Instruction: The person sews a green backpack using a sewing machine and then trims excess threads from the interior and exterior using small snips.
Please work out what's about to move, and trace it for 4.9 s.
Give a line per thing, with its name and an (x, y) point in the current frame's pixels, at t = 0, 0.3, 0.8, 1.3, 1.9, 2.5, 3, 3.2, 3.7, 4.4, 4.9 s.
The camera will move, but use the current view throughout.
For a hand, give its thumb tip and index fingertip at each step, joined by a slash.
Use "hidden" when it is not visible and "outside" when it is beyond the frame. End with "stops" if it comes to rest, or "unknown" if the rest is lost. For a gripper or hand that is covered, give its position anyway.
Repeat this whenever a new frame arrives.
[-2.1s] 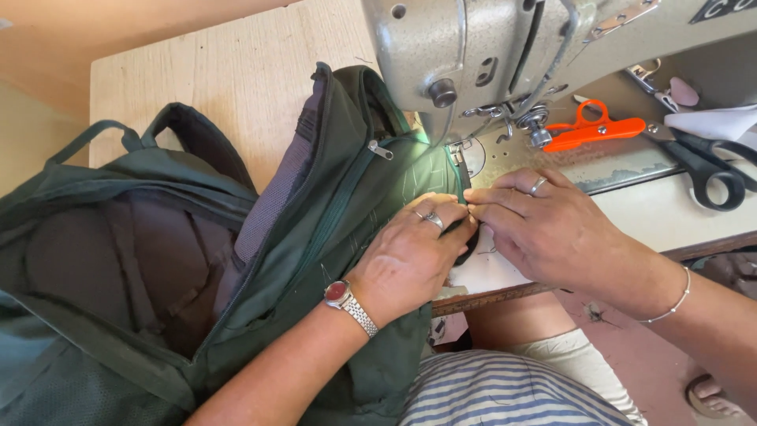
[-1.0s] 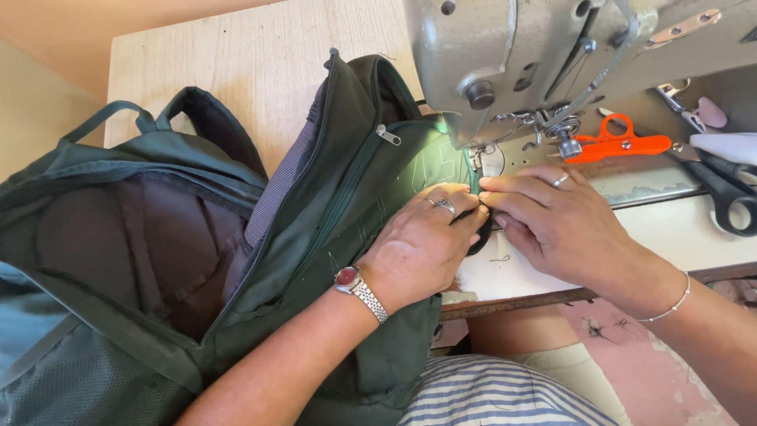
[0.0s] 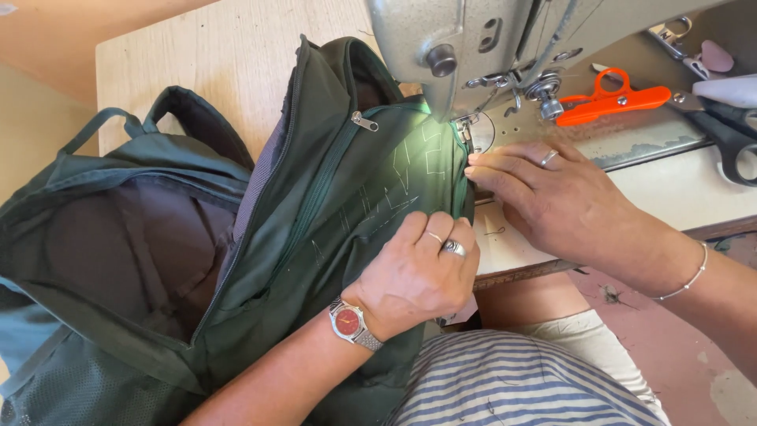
green backpack: (239, 243) (240, 236) (241, 227) (240, 232) (237, 229) (237, 228) (237, 227) (237, 228) (236, 232) (239, 231) (240, 237)
left hand: (457, 240)/(461, 243) (466, 235)/(455, 253) (469, 249)/(468, 183) (445, 208)/(449, 195) (459, 195)/(453, 191) (452, 192)/(463, 178) (453, 193)/(466, 185) (453, 203)/(463, 196) (447, 208)/(466, 206) (458, 202)/(466, 208) (469, 203)/(470, 204)
right hand: (511, 185)/(475, 172) (511, 200)/(475, 180) (492, 212)/(485, 213) (464, 163)/(483, 143) (483, 171)/(488, 157) (488, 180)/(489, 154) (482, 189)/(490, 153) (491, 190)/(488, 154) (494, 176)/(472, 164) (491, 168)/(502, 170) (483, 162)/(489, 169)

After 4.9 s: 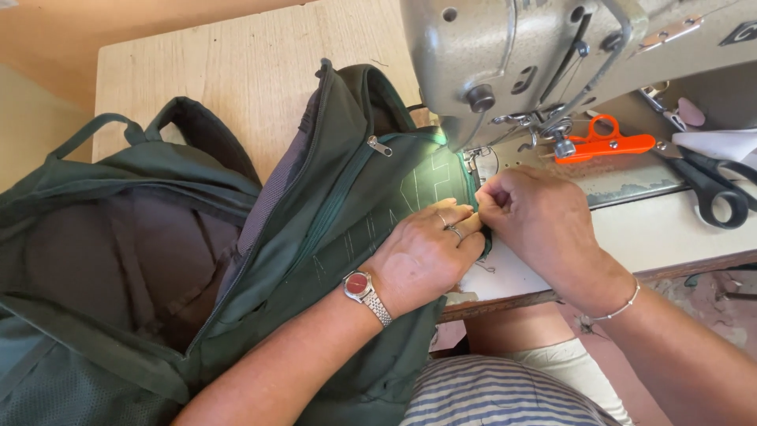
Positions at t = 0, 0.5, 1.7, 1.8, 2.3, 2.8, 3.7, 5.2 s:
green backpack: (246, 256) (248, 253) (247, 262) (247, 263) (233, 270) (242, 267) (253, 258) (262, 267)
left hand: (478, 233)/(478, 234) (476, 234)/(479, 234) (473, 220)/(472, 227) (474, 220)/(472, 226) (456, 269)/(467, 222) (466, 239)/(484, 221) (489, 245)/(480, 215) (482, 234)/(483, 223)
right hand: (489, 195)/(494, 201) (490, 222)/(503, 231) (491, 201)/(506, 212) (492, 200)/(506, 210) (498, 196)/(478, 179) (507, 214)/(490, 194) (515, 234)/(508, 239) (504, 193)/(484, 193)

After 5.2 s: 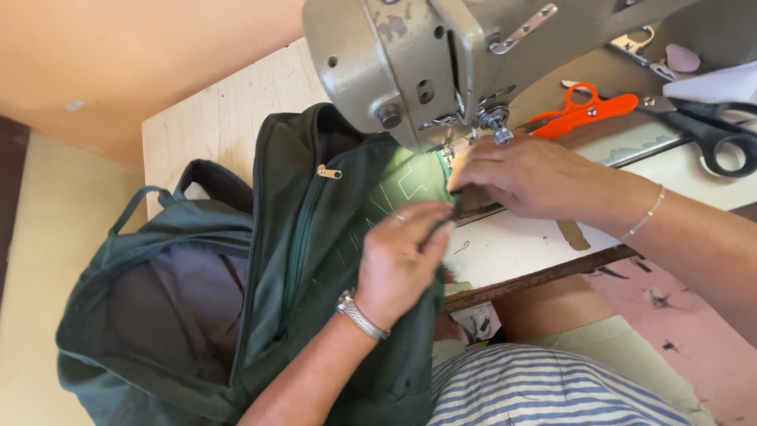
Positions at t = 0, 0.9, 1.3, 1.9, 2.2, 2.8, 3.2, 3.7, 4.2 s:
green backpack: (263, 284) (262, 279) (255, 279) (255, 275) (253, 272) (250, 265) (245, 262) (243, 260) (240, 265)
left hand: (452, 226)/(453, 216) (417, 196)/(433, 193) (460, 220)/(459, 216) (467, 269)/(450, 194) (462, 267)/(449, 198) (454, 268)/(449, 197) (452, 266)/(444, 190) (449, 247)/(435, 172) (464, 253)/(439, 192)
right hand: (478, 182)/(457, 186) (459, 187)/(453, 186) (462, 204)/(466, 199) (483, 236)/(468, 229) (484, 235)/(467, 229) (481, 240)/(464, 232) (479, 229)/(460, 221) (465, 201)/(450, 200) (469, 215)/(457, 210)

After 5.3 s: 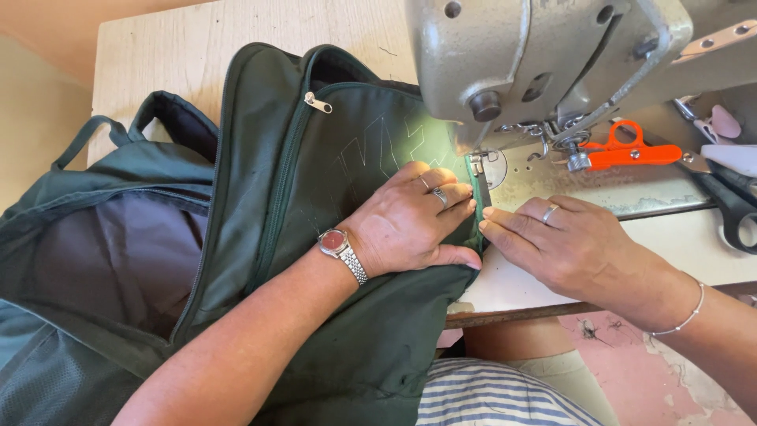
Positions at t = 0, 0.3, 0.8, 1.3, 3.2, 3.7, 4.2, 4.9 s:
green backpack: (220, 239) (220, 235) (219, 231) (221, 227) (235, 245) (232, 244) (193, 214) (200, 184)
orange thread snips: (626, 151) (626, 151) (626, 151) (626, 151) (626, 151) (626, 151) (626, 151) (459, 58)
left hand: (480, 266)/(468, 201) (479, 256)/(466, 191) (480, 237)/(458, 178) (477, 217)/(450, 163) (506, 207)/(471, 126) (499, 210)/(469, 129) (403, 154)/(398, 73) (378, 101)/(396, 80)
right hand: (510, 230)/(490, 223) (509, 218)/(487, 213) (501, 202)/(484, 196) (509, 192)/(488, 188) unknown

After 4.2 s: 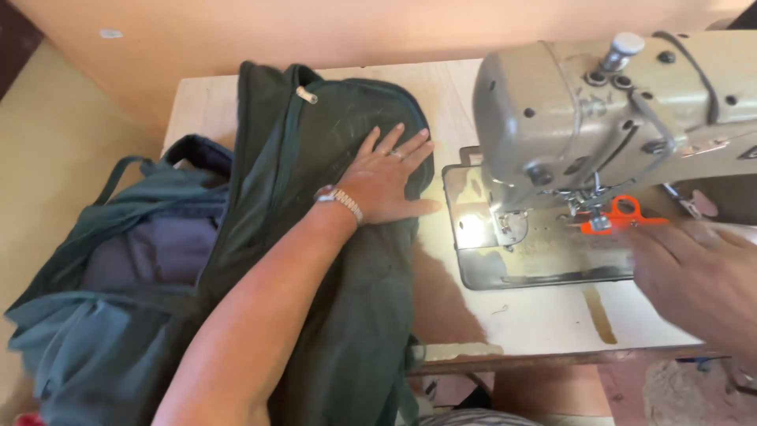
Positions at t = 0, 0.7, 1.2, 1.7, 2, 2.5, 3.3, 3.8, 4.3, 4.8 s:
green backpack: (248, 243) (248, 219) (246, 216) (213, 273) (194, 303) (186, 314) (203, 353) (187, 382) (180, 388) (178, 400)
orange thread snips: (623, 219) (482, 135) (456, 125) (615, 214) (480, 267) (468, 259) (489, 266) (505, 274) (486, 267) (471, 368)
left hand: (438, 206)/(435, 142) (412, 162)/(428, 147) (409, 155)/(430, 144) (395, 220)/(423, 197) (388, 235)/(411, 216) (389, 239)/(413, 216) (302, 210)/(332, 129) (339, 248)/(350, 184) (337, 253)/(349, 212) (272, 287)/(300, 292)
right hand: (650, 249)/(620, 230) (499, 144)/(489, 129) (443, 146)/(436, 140) (629, 226)/(629, 211) (465, 279)/(484, 270) (460, 270)/(467, 251) (437, 278)/(430, 256) (462, 287)/(448, 259) (438, 273)/(430, 287) (454, 305)/(447, 321)

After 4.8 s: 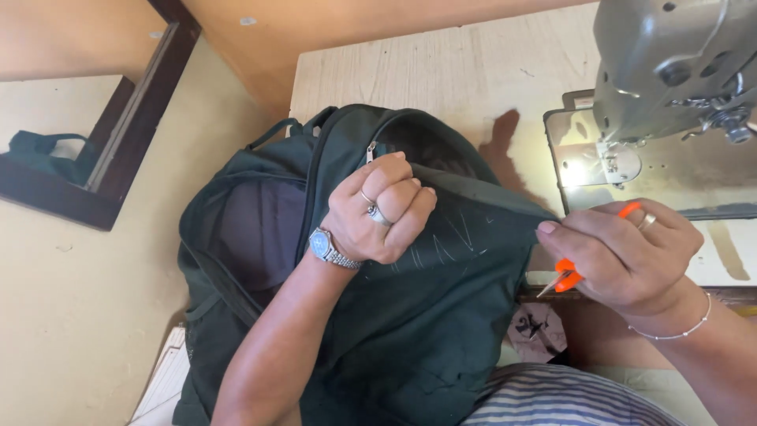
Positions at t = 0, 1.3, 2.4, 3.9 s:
green backpack: (337, 270) (331, 275) (323, 278) (319, 291)
orange thread snips: (575, 267) (548, 290) (508, 294) (474, 234)
left hand: (410, 183)/(429, 191) (395, 232)/(399, 229) (441, 266)/(429, 259) (451, 278)/(427, 233)
right hand: (558, 216)/(551, 230) (519, 256)/(524, 258) (468, 274)/(465, 265) (467, 253)/(461, 214)

